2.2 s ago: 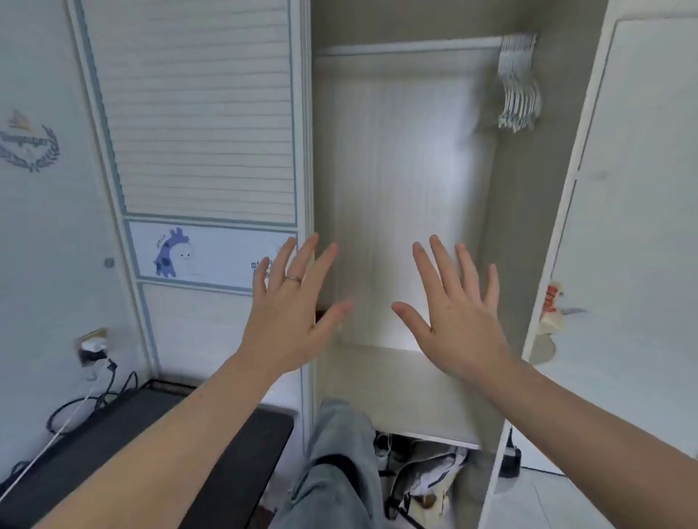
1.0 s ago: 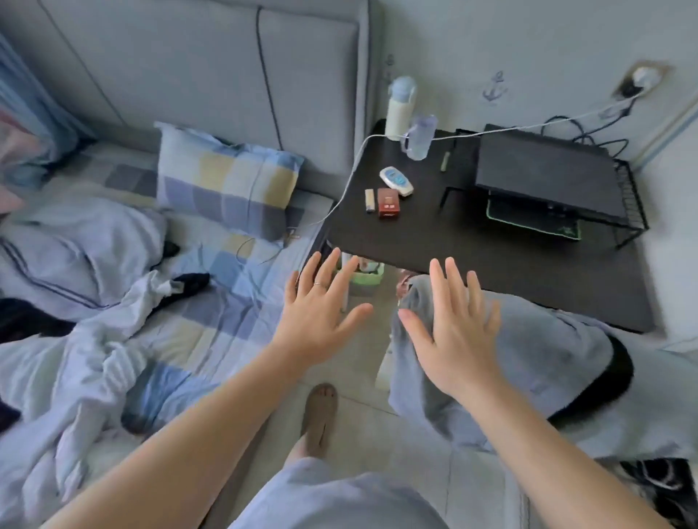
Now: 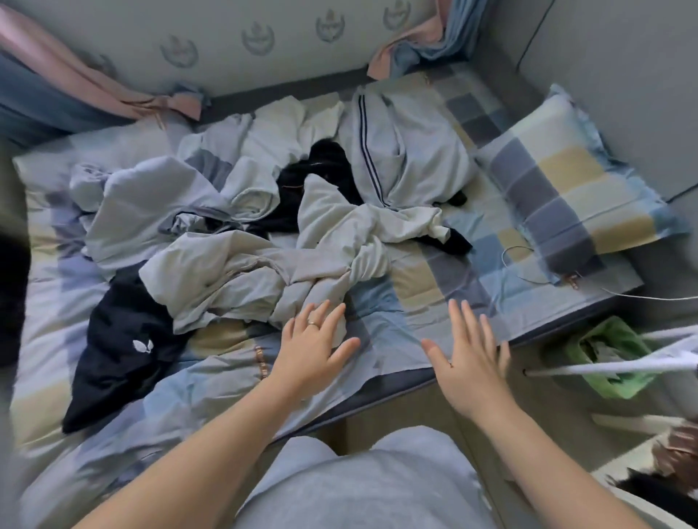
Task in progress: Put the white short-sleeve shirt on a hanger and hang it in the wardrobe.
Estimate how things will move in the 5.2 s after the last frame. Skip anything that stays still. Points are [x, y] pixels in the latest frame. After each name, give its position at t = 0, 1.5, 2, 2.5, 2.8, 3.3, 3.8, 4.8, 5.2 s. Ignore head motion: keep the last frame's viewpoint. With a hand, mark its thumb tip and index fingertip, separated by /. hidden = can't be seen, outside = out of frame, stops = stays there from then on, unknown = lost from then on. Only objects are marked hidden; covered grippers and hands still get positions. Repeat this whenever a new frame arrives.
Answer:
white sweatshirt with red neck label: [351, 235] [361, 229] [362, 234] [391, 270] [423, 242] [510, 190] [517, 185] [481, 230] [510, 228]
left hand: [355, 335]/[342, 301] [396, 262]/[377, 252] [368, 254]/[372, 253] [392, 241]/[398, 236] [402, 194]/[418, 192] [561, 133]/[532, 78] [494, 31]/[521, 1] [452, 92]/[472, 69] [580, 185]/[551, 185]
right hand: [427, 336]/[453, 298] [389, 253]/[388, 243] [383, 266]/[383, 246] [422, 252]/[418, 254] [478, 191]/[482, 208] [563, 36]/[588, 71] [605, 38]/[607, 56] [558, 167]/[563, 181] [580, 112]/[567, 117]

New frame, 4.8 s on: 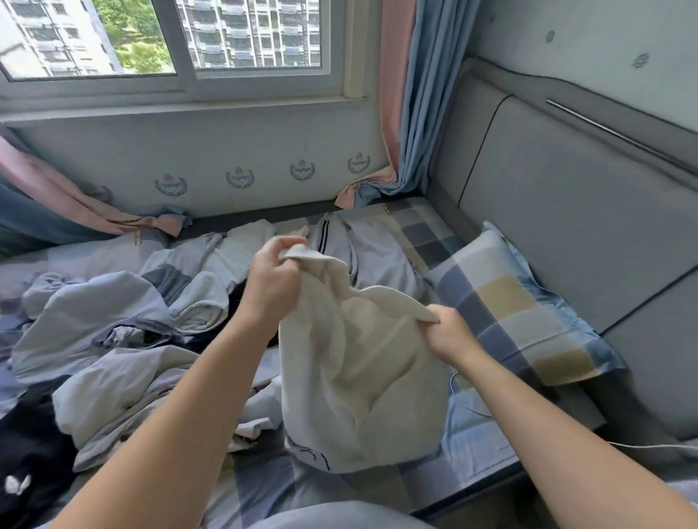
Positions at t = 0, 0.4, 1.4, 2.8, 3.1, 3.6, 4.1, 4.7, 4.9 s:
white sweatshirt with red neck label: [362, 376] [383, 376] [353, 367] [378, 381] [363, 382] [361, 385] [402, 391] [373, 347] [364, 340]
left hand: [291, 262]/[309, 244] [407, 352]/[392, 346] [345, 238]/[361, 253] [378, 315]/[377, 326] [346, 283]/[358, 290] [340, 250]/[346, 270] [394, 354]/[386, 329] [377, 295]/[379, 294] [361, 270]/[371, 273]
right hand: [421, 320]/[424, 335] [412, 281]/[403, 283] [373, 346]/[379, 354] [427, 248]/[415, 247] [419, 276]/[416, 254] [387, 357]/[393, 350] [420, 296]/[413, 304] [431, 268]/[418, 253] [396, 326]/[394, 290]

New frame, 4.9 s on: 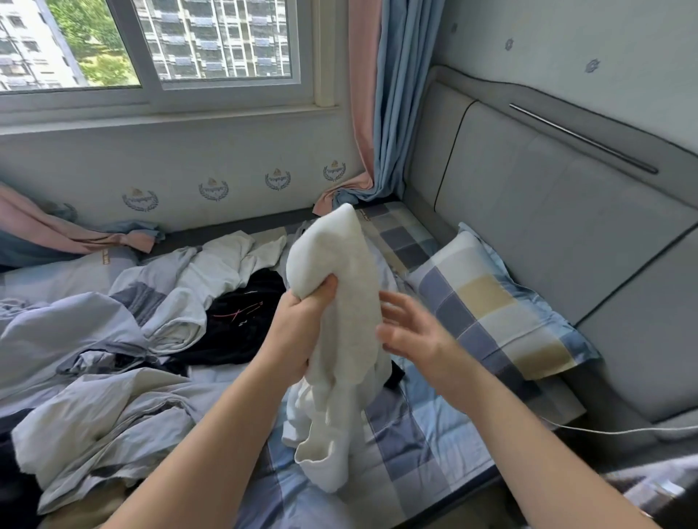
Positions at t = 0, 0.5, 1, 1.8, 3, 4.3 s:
white sweatshirt with red neck label: [340, 349] [338, 371] [375, 395] [374, 372] [370, 416] outside
left hand: [334, 278]/[345, 280] [326, 266]/[334, 278] [317, 288]/[341, 320] [314, 321]/[318, 326] [356, 372]/[359, 359] [285, 515]/[281, 526]
right hand: [371, 333]/[369, 296] [364, 354]/[362, 347] [401, 302]/[399, 308] [465, 317]/[447, 324] [396, 323]/[389, 328] outside

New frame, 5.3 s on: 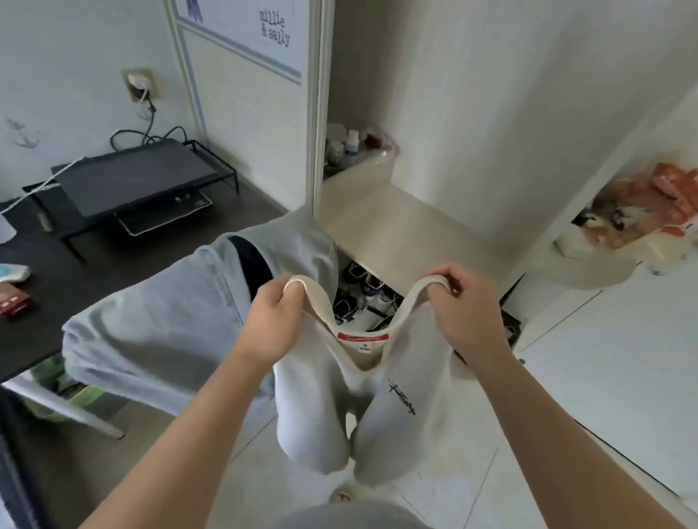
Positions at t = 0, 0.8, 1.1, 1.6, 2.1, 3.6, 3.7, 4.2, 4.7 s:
white sweatshirt with red neck label: [360, 393] [424, 89] outside outside outside [471, 12] [476, 50] [508, 285] [481, 472]
left hand: [295, 284]/[296, 305] outside outside outside outside outside outside outside [633, 261]/[621, 281]
right hand: [433, 286]/[417, 286] outside outside outside outside outside outside outside outside

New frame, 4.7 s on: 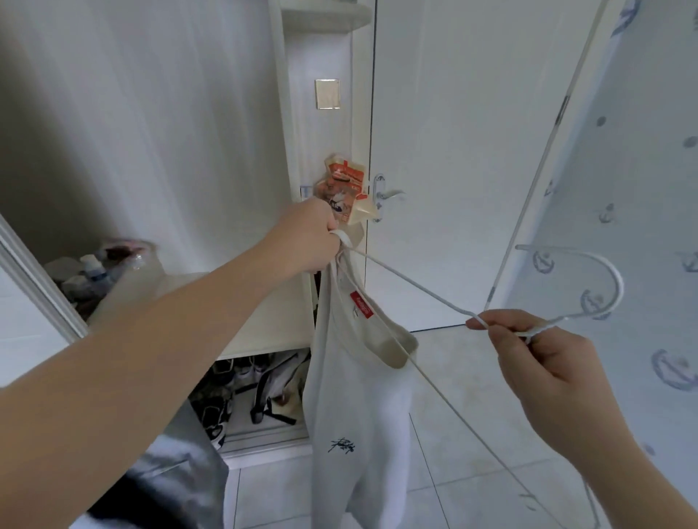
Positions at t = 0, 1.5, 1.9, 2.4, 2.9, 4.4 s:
white sweatshirt with red neck label: [354, 409] [318, 513] [336, 519] [318, 488] [304, 522] outside
white wire hanger: [474, 365] [371, 432] [400, 419] [414, 393] [381, 379] [279, 427]
left hand: [326, 240]/[329, 253] [333, 329]/[333, 339] [398, 377]/[377, 362] [357, 357]/[315, 353] [350, 357]/[313, 380] [247, 427]/[203, 451]
right hand: [500, 329]/[479, 349] [366, 398]/[347, 401] [408, 380]/[385, 393] [457, 365]/[449, 391] [448, 372]/[441, 356] [416, 447]/[415, 446]

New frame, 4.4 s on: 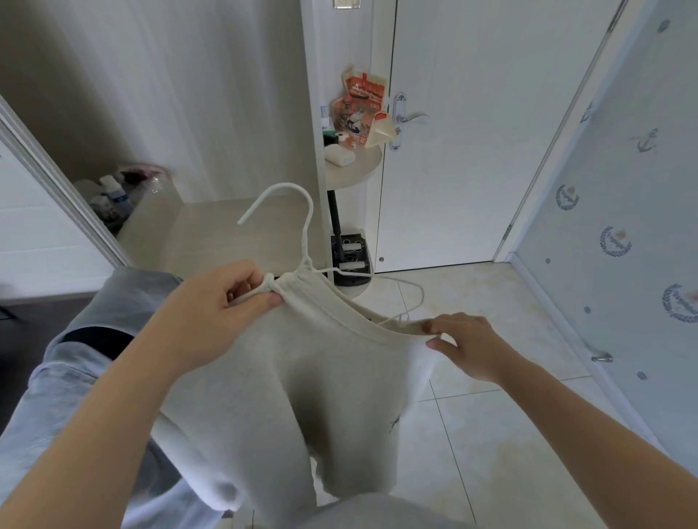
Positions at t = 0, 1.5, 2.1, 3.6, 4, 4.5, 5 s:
white sweatshirt with red neck label: [305, 398] [361, 395] [331, 388] [362, 394] [335, 376] [339, 354] [350, 351]
white wire hanger: [309, 294] [400, 284] [394, 303] [380, 306] [319, 265] [314, 254] [341, 253]
left hand: [280, 294]/[243, 306] [259, 286]/[242, 292] [243, 295]/[232, 288] [293, 299]/[293, 306] [225, 268]/[224, 272] [229, 272]/[230, 279] [251, 260]/[257, 263]
right hand: [428, 338]/[426, 339] [402, 260]/[433, 286] [404, 286]/[416, 313] [383, 288]/[389, 305] [447, 329]/[478, 337] [456, 305]/[477, 299] [448, 282]/[449, 267]

